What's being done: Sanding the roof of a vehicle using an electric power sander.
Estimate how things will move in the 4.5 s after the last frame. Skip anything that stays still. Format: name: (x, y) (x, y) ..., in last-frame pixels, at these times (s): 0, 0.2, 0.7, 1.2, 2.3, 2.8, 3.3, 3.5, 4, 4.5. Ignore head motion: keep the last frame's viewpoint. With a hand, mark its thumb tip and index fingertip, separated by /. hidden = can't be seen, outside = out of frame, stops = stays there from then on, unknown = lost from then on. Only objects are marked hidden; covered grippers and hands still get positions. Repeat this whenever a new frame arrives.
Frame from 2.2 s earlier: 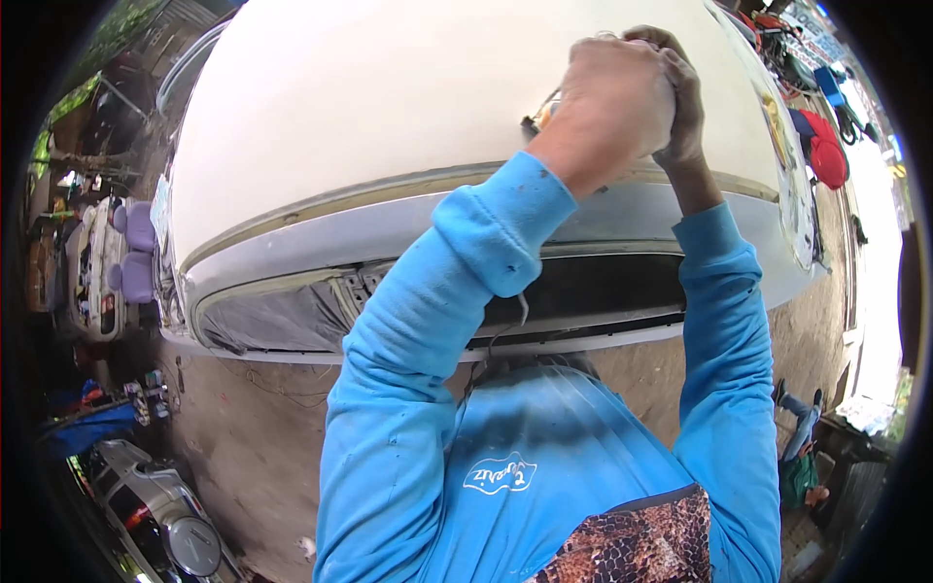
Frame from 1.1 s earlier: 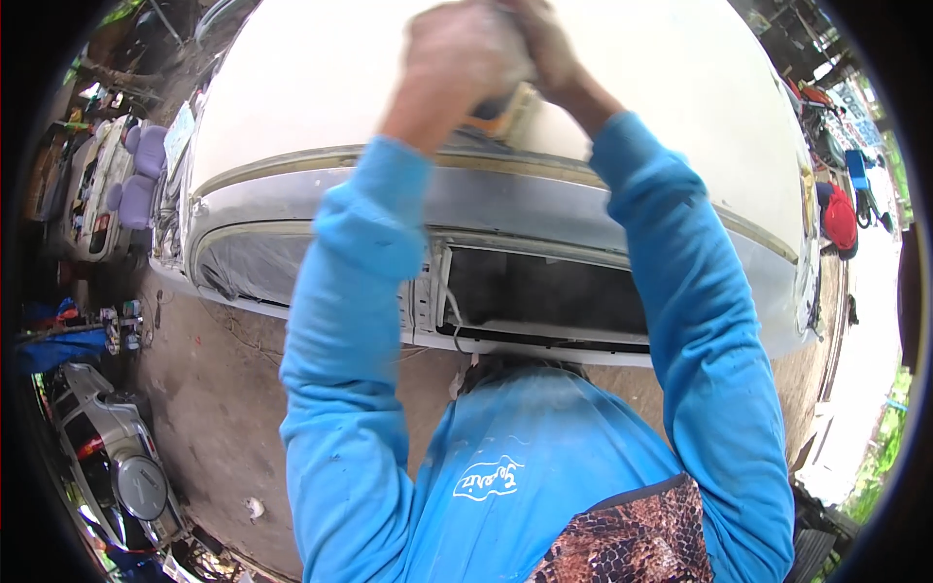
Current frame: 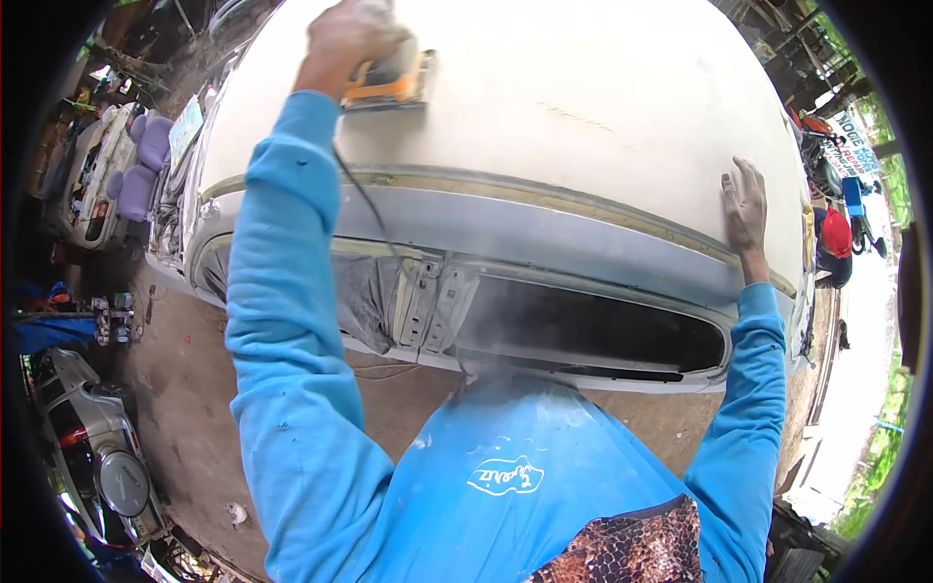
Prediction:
orange and gray electric sander: (386, 76) (383, 85) (459, 56) (435, 96) (486, 23) (483, 111) outside outside (553, 6) outside
left hand: (383, 30)/(375, 21) (387, 44)/(373, 27) (469, 20)/(455, 7) (438, 57)/(424, 39) outside (478, 83)/(481, 59) outside outside outside outside
right hand: (730, 172)/(739, 155) (720, 174)/(728, 155) (717, 181)/(726, 161) (714, 182)/(725, 160) unknown

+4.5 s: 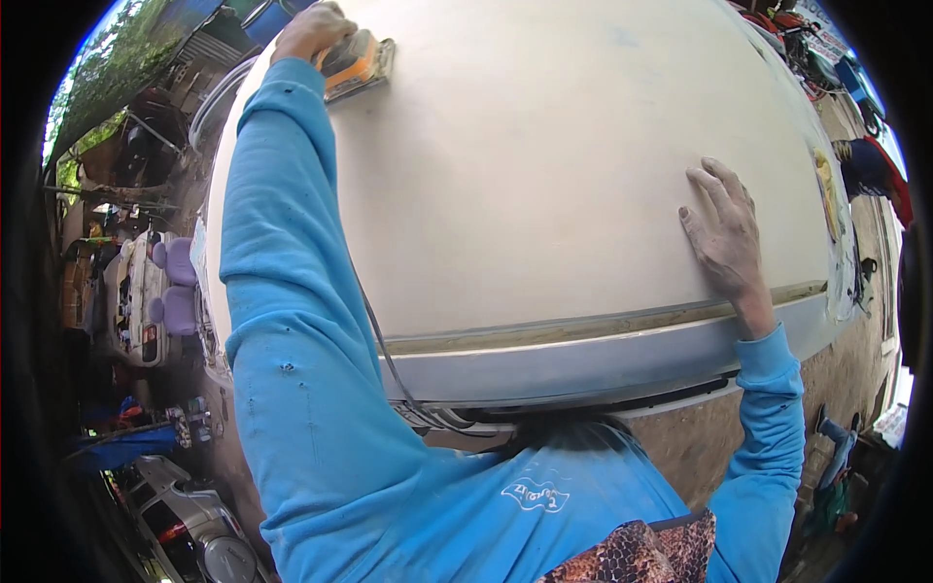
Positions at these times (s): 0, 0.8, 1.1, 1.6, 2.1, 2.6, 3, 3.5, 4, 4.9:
orange and gray electric sander: (351, 63) (220, 258) (293, 166) (481, 104) (247, 256) (255, 272) (462, 182) (344, 217) (249, 284) (411, 263)
left hand: (340, 33)/(331, 25) (193, 241)/(193, 236) (281, 122)/(258, 116) (546, 87)/(531, 31) (233, 238)/(210, 222) (235, 260)/(205, 234) (461, 181)/(428, 128) (334, 190)/(301, 156) (230, 270)/(200, 247) (413, 251)/(363, 209)
right hand: (687, 211)/(695, 172) (696, 197)/(697, 160) (694, 191)/(697, 157) (701, 177)/(702, 148) (706, 183)/(707, 156) (701, 179)/(704, 154) (696, 176)/(700, 152) (703, 179)/(706, 153) (698, 173)/(703, 149) (700, 169)/(705, 145)

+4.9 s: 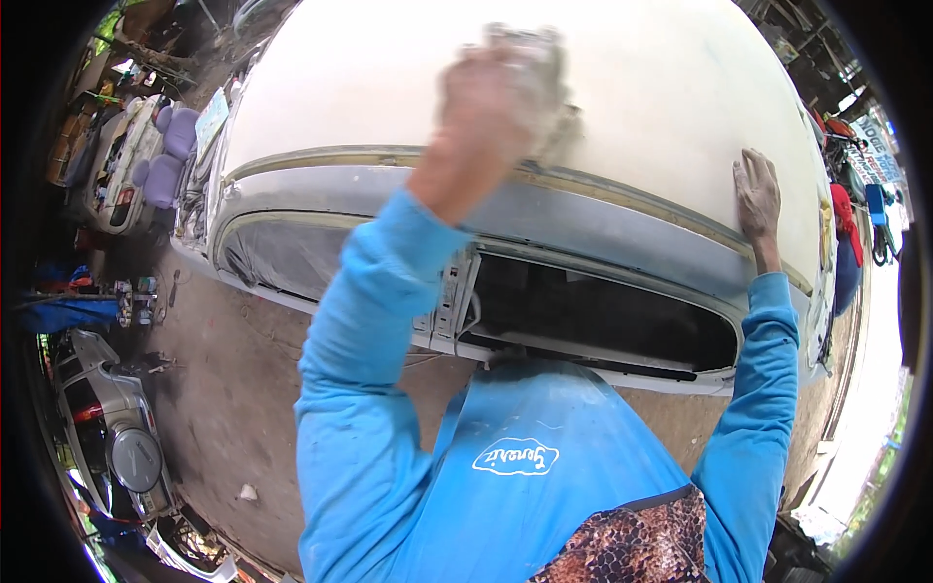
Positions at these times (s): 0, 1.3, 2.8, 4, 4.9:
orange and gray electric sander: (542, 95) (630, 142) (650, 139) (587, 121) (627, 144)
left hand: (545, 89)/(535, 35) (643, 113)/(636, 72) (458, 112)/(455, 93) (434, 143)/(429, 138) (696, 67)/(661, 60)
right hand: (739, 164)/(747, 151) (732, 162)/(740, 151) (654, 102)/(647, 74) (585, 69)/(603, 69) (609, 94)/(609, 68)

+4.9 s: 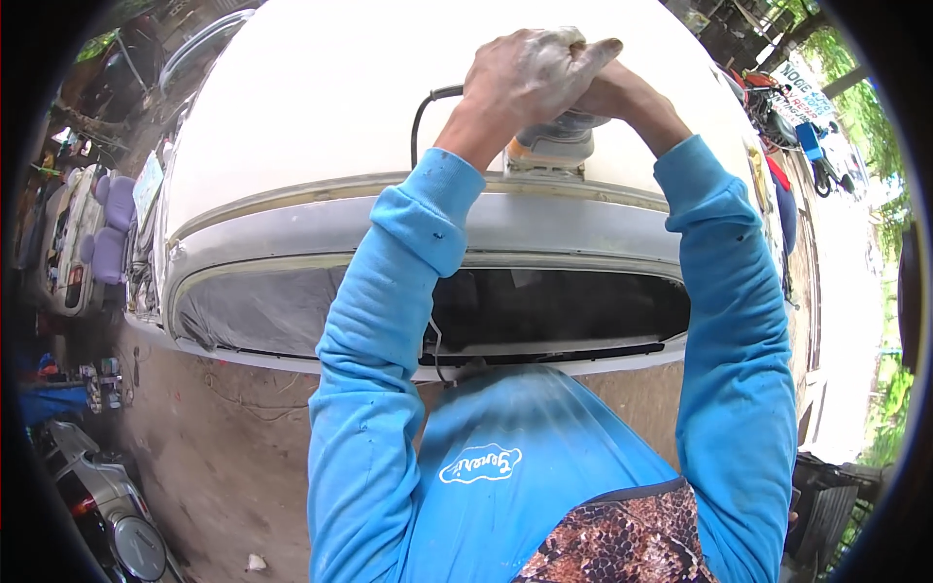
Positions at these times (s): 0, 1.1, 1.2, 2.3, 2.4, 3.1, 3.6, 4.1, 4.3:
orange and gray electric sander: (554, 137) (437, 127) (436, 140) (653, 164) (643, 160) (407, 138) (439, 145) (616, 163) (687, 184)
left hand: (610, 50)/(576, 51) (415, 64)/(418, 40) (450, 71)/(453, 46) (720, 119)/(674, 100) (705, 108)/(661, 92) (378, 57)/(384, 35) (411, 73)/(430, 38) (669, 87)/(637, 73) (747, 134)/(710, 113)
right hand: (530, 94)/(526, 69) (391, 92)/(381, 71) (441, 92)/(426, 69) (648, 130)/(642, 94) (626, 119)/(620, 82) (345, 102)/(339, 83) (385, 112)/(384, 82) (587, 108)/(589, 91) (683, 125)/(681, 113)

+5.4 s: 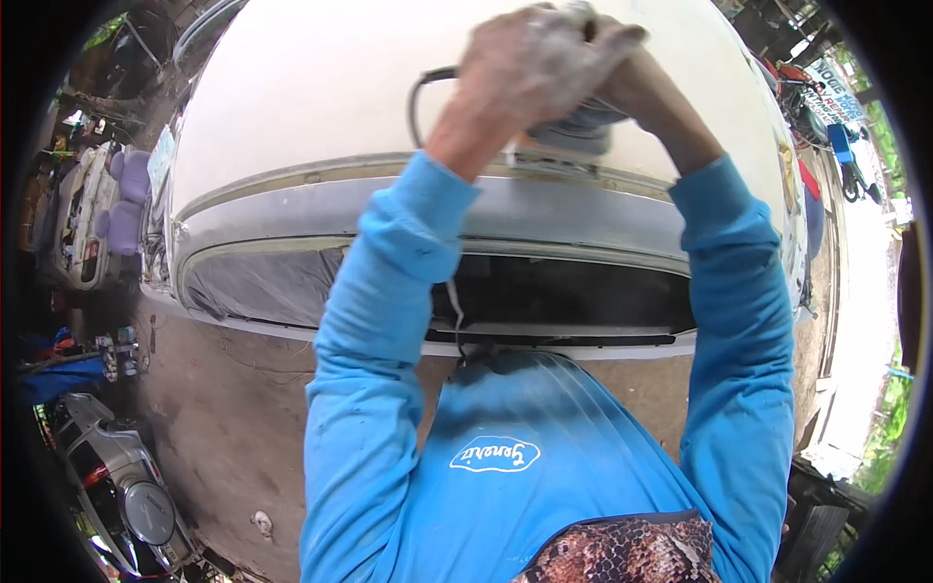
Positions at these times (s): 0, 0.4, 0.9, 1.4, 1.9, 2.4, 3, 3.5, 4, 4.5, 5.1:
orange and gray electric sander: (566, 131) (357, 123) (249, 152) (313, 131) (590, 109) (730, 161) (754, 123) (762, 165) (769, 187) (768, 190) (755, 184)
left hand: (617, 31)/(584, 27) (324, 62)/(331, 20) (184, 136)/(179, 105) (253, 57)/(269, 31) (633, 74)/(632, 30) (745, 163)/(752, 133) (777, 129)/(780, 102) (784, 164)/(789, 136) (789, 186)/(794, 162) (792, 194)/(795, 165) (767, 184)/(778, 153)
right hand: (551, 66)/(555, 45) (296, 88)/(294, 71) (195, 142)/(204, 134) (263, 87)/(272, 82) (624, 83)/(614, 75) (750, 228)/(756, 221) (741, 229)/(749, 225) (746, 240)/(753, 236) stops

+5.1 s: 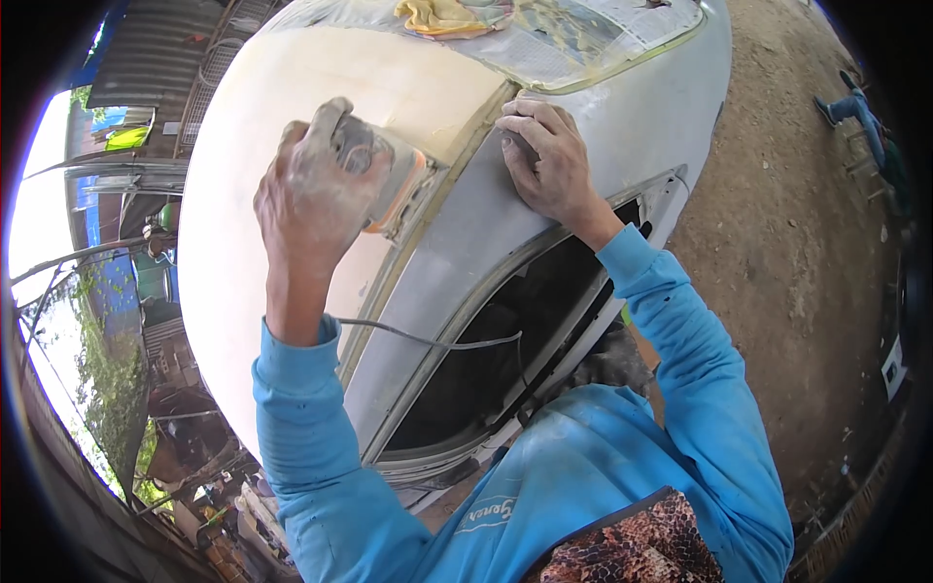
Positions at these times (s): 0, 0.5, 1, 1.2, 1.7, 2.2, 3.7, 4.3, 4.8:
orange and gray electric sander: (379, 172) (453, 95) (404, 147) (358, 202) (394, 152) (352, 209) (465, 94) (455, 103) (358, 265)
left hand: (379, 150)/(343, 107) (455, 56)/(416, 20) (398, 113)/(362, 76) (353, 176)/(309, 145) (390, 134)/(344, 76) (363, 226)/(308, 156) (447, 138)/(468, 42) (436, 141)/(453, 48) (374, 304)/(341, 227)
right hand: (509, 141)/(501, 121) (514, 141)/(509, 124) (517, 137)/(514, 125) (518, 137)/(514, 126) (520, 129)/(514, 118) (414, 277)/(412, 217) (469, 157)/(453, 117) (463, 160)/(444, 132) (384, 346)/(376, 280)

